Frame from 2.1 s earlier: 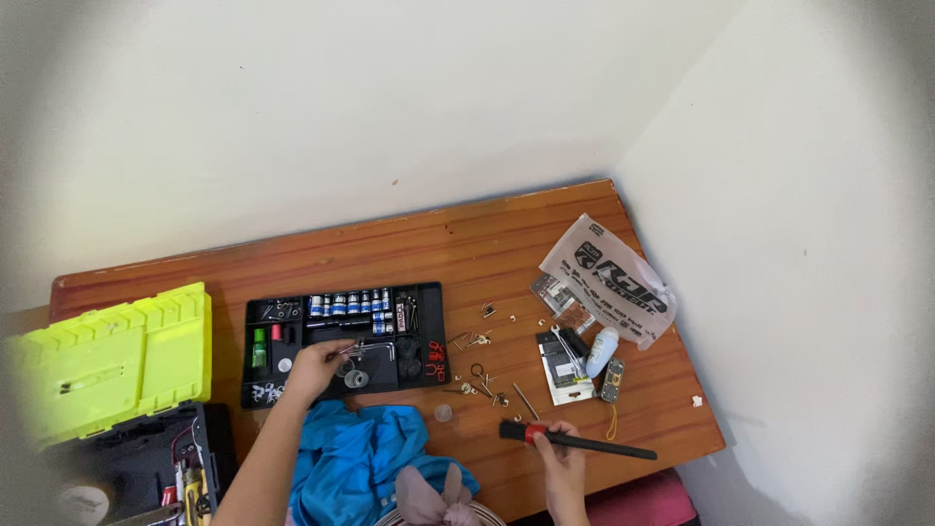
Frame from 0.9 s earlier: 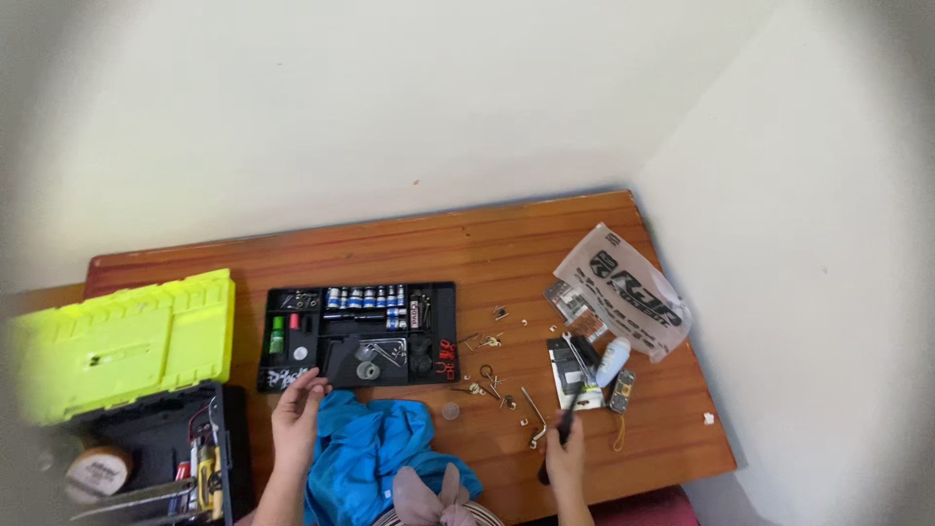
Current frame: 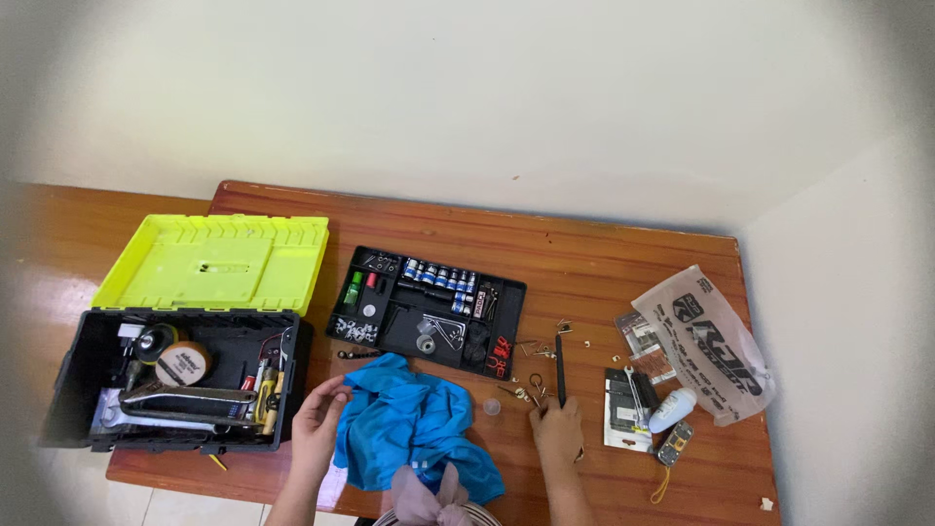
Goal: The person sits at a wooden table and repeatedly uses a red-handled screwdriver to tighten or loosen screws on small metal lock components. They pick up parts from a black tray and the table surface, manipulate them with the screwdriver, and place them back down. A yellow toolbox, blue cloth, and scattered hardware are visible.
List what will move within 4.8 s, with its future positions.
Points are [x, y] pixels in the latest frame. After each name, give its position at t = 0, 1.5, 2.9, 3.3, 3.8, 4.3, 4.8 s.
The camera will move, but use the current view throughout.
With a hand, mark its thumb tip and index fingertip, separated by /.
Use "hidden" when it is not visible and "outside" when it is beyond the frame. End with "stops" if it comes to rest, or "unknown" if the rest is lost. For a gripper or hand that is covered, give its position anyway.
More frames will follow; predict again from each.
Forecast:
black brush with red collar: [561, 383] [515, 424] [510, 440] [500, 440] [512, 433] [522, 421] [544, 422]
small silver screw: hidden [435, 402] [433, 375] [435, 374] [440, 398] [449, 397] [449, 388]
left hand: [343, 398]/[343, 380] [425, 413]/[428, 406] [420, 382]/[432, 379] [424, 386]/[430, 380] [438, 406]/[436, 397] [439, 407]/[442, 399] [440, 393]/[442, 382]
right hand: [534, 411]/[544, 410] [478, 414]/[491, 410] [470, 418]/[490, 419] [461, 416]/[480, 421] [480, 416]/[496, 417] [488, 401]/[503, 405] [513, 407]/[524, 407]

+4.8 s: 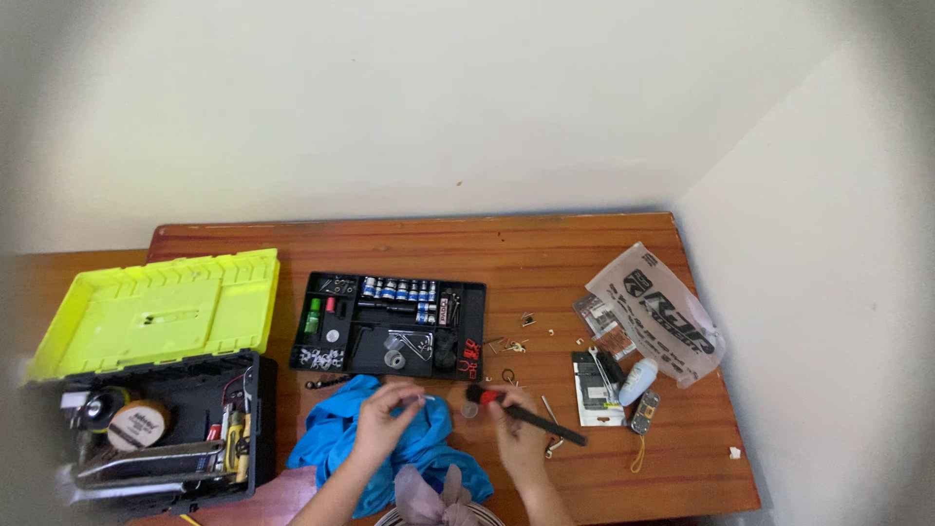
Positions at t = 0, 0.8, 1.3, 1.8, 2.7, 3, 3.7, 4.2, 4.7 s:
black brush with red collar: [524, 415] [603, 466] [614, 497] [620, 511] [536, 422] [503, 413] [498, 373] [483, 364] [473, 371]
small silver screw: [427, 397] [427, 307] hidden hidden hidden hidden hidden hidden hidden
silver bolt: hidden hidden hidden hidden [444, 396] [417, 395] [410, 363] [409, 346] [398, 349]
left hand: [419, 404]/[420, 392] [428, 309]/[427, 303] [440, 309]/[440, 301] [465, 336]/[465, 332] [440, 403]/[442, 396] [414, 403]/[419, 392] [402, 368]/[407, 362] [403, 353]/[409, 349] [392, 357]/[397, 351]
right hand: [493, 405]/[503, 403] [575, 442]/[586, 446] [586, 468]/[597, 475] [593, 482]/[604, 486] [493, 421]/[512, 406] [461, 414]/[476, 400] [459, 374]/[475, 362] [442, 365]/[457, 353] [431, 369]/[448, 356]

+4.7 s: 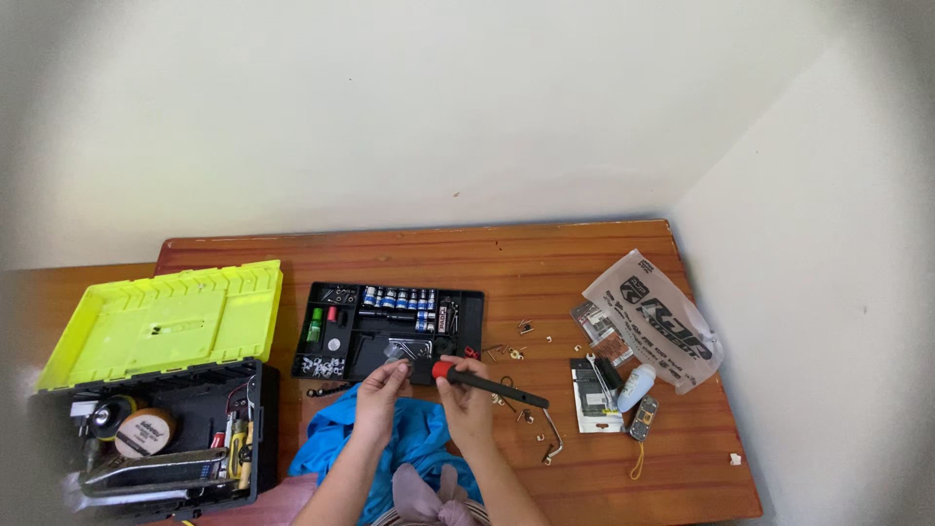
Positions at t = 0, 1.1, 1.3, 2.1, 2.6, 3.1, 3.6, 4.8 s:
black brush with red collar: [482, 383] [499, 397] [489, 406] [482, 418] [493, 409] [559, 411] [592, 429] [644, 451]
silver bolt: [408, 361] [413, 376] [410, 377] [416, 376] [421, 381] [400, 356] [430, 317] hidden
left hand: [402, 368]/[407, 363] [402, 374]/[409, 370] [407, 375]/[412, 375] [407, 376]/[409, 378] [407, 379]/[411, 377] [400, 365]/[399, 353] [430, 327]/[426, 319] [486, 338]/[481, 324]
right hand: [441, 380]/[457, 368] [457, 390]/[474, 378] [449, 402]/[466, 388] [445, 413]/[459, 399] [454, 409]/[467, 398] [519, 402]/[537, 392] [551, 413]/[569, 406] [601, 430]/[623, 425]

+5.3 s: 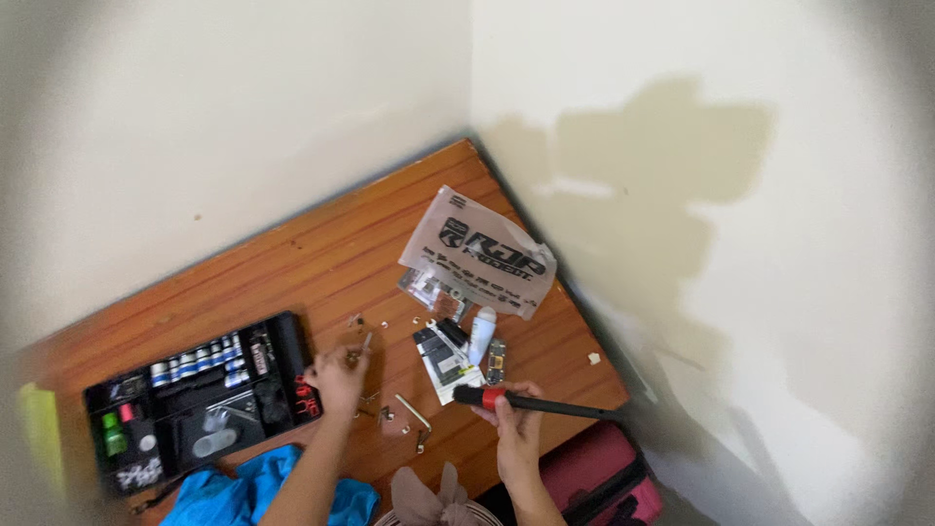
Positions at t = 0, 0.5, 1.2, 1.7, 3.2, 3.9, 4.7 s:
black brush with red collar: [532, 403] [474, 407] [382, 452] [358, 474] [389, 441] [429, 428] [404, 369]
long thin metal screw: [365, 343] [340, 390] [293, 452] [281, 448] [281, 421] [276, 350] hidden
left hand: [365, 354]/[358, 350] [332, 405]/[332, 395] [288, 469]/[287, 458] [272, 463]/[277, 449] [269, 421]/[276, 425] [277, 356]/[275, 350] [298, 354]/[295, 346]
right hand: [499, 399]/[511, 385] [434, 405]/[449, 388] [319, 454]/[326, 433] [291, 476]/[301, 454] [331, 438]/[341, 420] [371, 420]/[385, 401] [377, 406]/[394, 390]

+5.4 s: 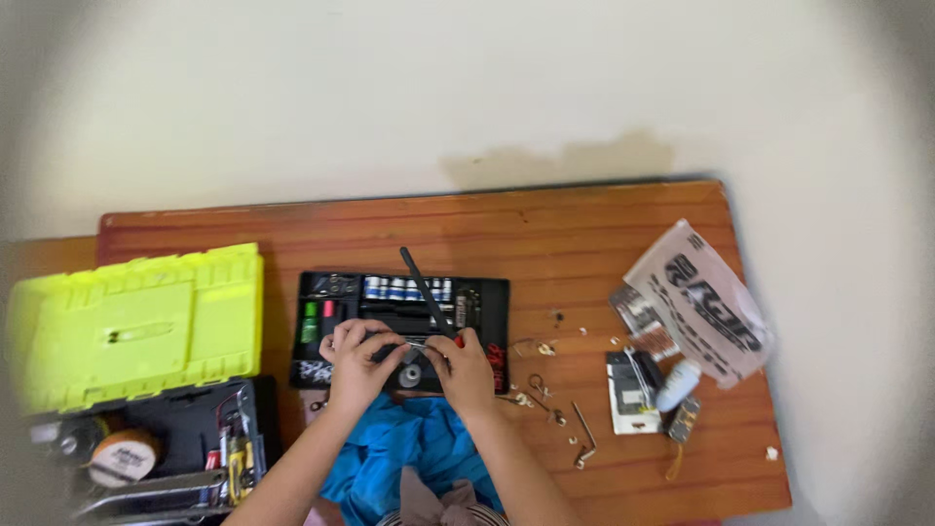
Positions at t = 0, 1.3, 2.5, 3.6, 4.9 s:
black brush with red collar: [434, 307] [423, 296] [643, 422] [630, 469] [565, 437]
small dark metal pin: hidden hidden hidden [509, 421] [442, 398]
left hand: [405, 352]/[400, 343] [337, 298]/[326, 286] [520, 354]/[521, 343] [501, 432]/[501, 420] [430, 401]/[436, 393]
right hand: [426, 352]/[428, 340] [422, 341]/[417, 314] [617, 442]/[627, 425] [571, 459]/[580, 440] [497, 421]/[516, 406]

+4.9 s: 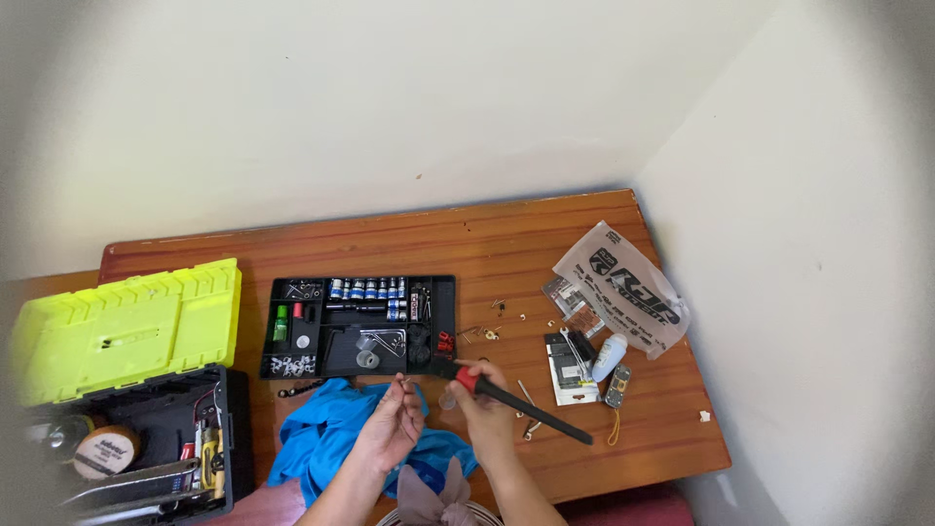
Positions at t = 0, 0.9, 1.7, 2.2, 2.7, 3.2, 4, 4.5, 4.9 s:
black brush with red collar: [510, 400] [497, 417] [483, 410] [483, 390] [507, 376] [532, 362] [587, 406] [562, 403] [619, 414]
small dark metal pin: [405, 383] [403, 391] [407, 400] [408, 395] [292, 311] [292, 292] hidden hidden hidden
left hand: [393, 386]/[399, 379] [398, 399]/[394, 385] [407, 406]/[405, 394] [404, 398]/[404, 388] [293, 316]/[286, 309] [294, 295]/[287, 290] [379, 312]/[371, 288] [448, 402]/[454, 377] [441, 394]/[445, 382]
right hand: [448, 390]/[464, 375] [439, 407]/[455, 389] [434, 410]/[447, 394] [442, 393]/[452, 379] [465, 383]/[478, 370] [513, 387]/[533, 380] [558, 408]/[568, 407] [533, 404]/[540, 396] [587, 407]/[595, 400]

